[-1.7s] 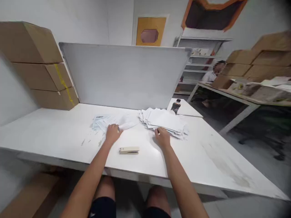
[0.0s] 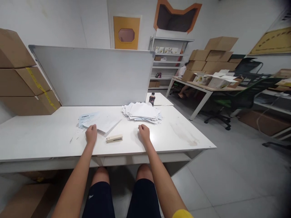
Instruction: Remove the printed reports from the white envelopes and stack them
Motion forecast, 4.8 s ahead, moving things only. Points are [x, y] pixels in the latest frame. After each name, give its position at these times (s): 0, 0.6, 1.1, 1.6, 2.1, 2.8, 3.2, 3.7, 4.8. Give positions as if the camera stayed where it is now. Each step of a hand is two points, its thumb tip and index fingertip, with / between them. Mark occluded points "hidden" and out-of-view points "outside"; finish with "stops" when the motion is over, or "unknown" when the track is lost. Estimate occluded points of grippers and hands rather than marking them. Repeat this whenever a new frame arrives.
white printed report sheets: [105, 124] [100, 125] [97, 125] [100, 125] [102, 124] [102, 125] [103, 120] [113, 126] [123, 125]
right hand: [140, 126]/[140, 130] [141, 125]/[140, 130] [141, 125]/[140, 129] [141, 125]/[140, 129] [141, 125]/[140, 130] [140, 126]/[140, 130] [141, 126]/[140, 130] [135, 129]/[132, 127] [134, 125]/[133, 123]

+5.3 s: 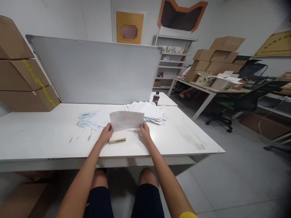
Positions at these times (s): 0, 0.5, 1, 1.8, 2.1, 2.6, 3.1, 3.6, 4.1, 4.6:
white printed report sheets: [127, 121] [126, 121] [126, 121] [148, 124] [145, 142] [145, 144] [145, 143] [142, 146] [138, 145] [140, 141]
cream stapler: [117, 140] [117, 140] [117, 140] [117, 140] [120, 140] [119, 139] [120, 136] [120, 136] [122, 137] [122, 137]
left hand: [113, 129]/[114, 126] [113, 129]/[113, 128] [113, 130]/[113, 128] [114, 129]/[114, 128] [119, 134]/[120, 136] [120, 137]/[120, 136] [120, 135]/[121, 133] [121, 136]/[123, 133] [122, 140]/[126, 134] [126, 142]/[127, 133]
right hand: [139, 126]/[138, 123] [139, 127]/[137, 125] [140, 126]/[138, 127] [157, 137]/[157, 137] [162, 149]/[160, 148] [163, 149]/[163, 148] [162, 148]/[163, 147] [160, 149]/[159, 148] [154, 145]/[151, 142] [157, 146]/[153, 143]

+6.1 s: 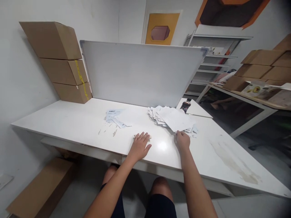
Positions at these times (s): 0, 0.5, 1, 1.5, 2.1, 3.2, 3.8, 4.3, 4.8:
white printed report sheets: [127, 117] [127, 117] [137, 117] [139, 121] [126, 113] [122, 190] [135, 204] [146, 206] [164, 139]
left hand: [151, 145]/[151, 135] [130, 123]/[129, 118] [128, 125]/[131, 124] [129, 126]/[131, 125] [118, 120]/[117, 119] [102, 175]/[106, 180] [103, 187]/[111, 190] [125, 180]/[119, 188] [145, 132]/[142, 130]
right hand: [178, 131]/[176, 135] [182, 128]/[180, 129] unknown

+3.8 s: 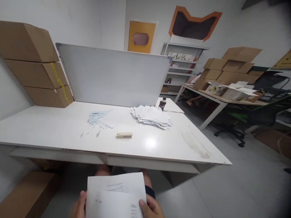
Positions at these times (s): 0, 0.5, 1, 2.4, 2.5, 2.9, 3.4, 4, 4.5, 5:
white printed report sheets: [116, 197] [124, 194] [139, 135] [150, 145] [150, 146] [150, 145] [149, 145] stops
left hand: [85, 187]/[94, 191] [105, 176]/[100, 186] [124, 130]/[122, 130] [125, 134]/[126, 130] [126, 134]/[127, 131] [127, 134]/[127, 132] [127, 134]/[126, 132] [128, 136]/[130, 131] stops

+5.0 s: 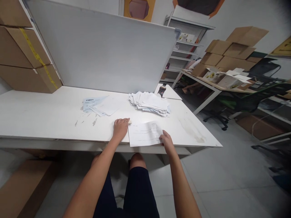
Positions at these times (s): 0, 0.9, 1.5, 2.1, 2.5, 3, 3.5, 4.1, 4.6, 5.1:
white printed report sheets: [145, 134] [151, 102] stops
white printed report sheets: [109, 105] [109, 105] [109, 106] [107, 103] [131, 112] [140, 118] [139, 120] [141, 119] [147, 129] [146, 130]
left hand: [126, 124]/[130, 119] [128, 125]/[129, 121] [129, 127]/[128, 118] [128, 128]/[128, 120] [127, 124]/[126, 119] [124, 122]/[121, 116] [123, 121]/[123, 120] [122, 119]/[124, 117] [127, 124]/[128, 119] [128, 126]/[131, 121]
right hand: [160, 138]/[159, 134] [158, 101]/[159, 98] [107, 116]/[108, 112] [114, 109]/[112, 105] [146, 120]/[148, 115] [150, 124]/[150, 120] [152, 125]/[151, 122] [156, 127]/[154, 127] [163, 134]/[160, 132] [162, 135]/[159, 133]

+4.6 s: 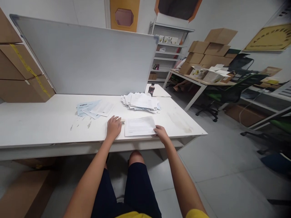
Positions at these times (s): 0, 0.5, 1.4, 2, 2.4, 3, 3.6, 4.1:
white printed report sheets: [140, 127] [139, 128] [141, 102] stops
white printed report sheets: [103, 108] [103, 108] [103, 108] [103, 110] [104, 109] [106, 107] [110, 106] [111, 106]
right hand: [154, 129]/[152, 128] [154, 130]/[151, 129] [153, 104]/[154, 102] [98, 116]/[101, 113] [109, 130]/[110, 124] [102, 115]/[103, 112] [99, 114]/[104, 109] [101, 113]/[104, 108]

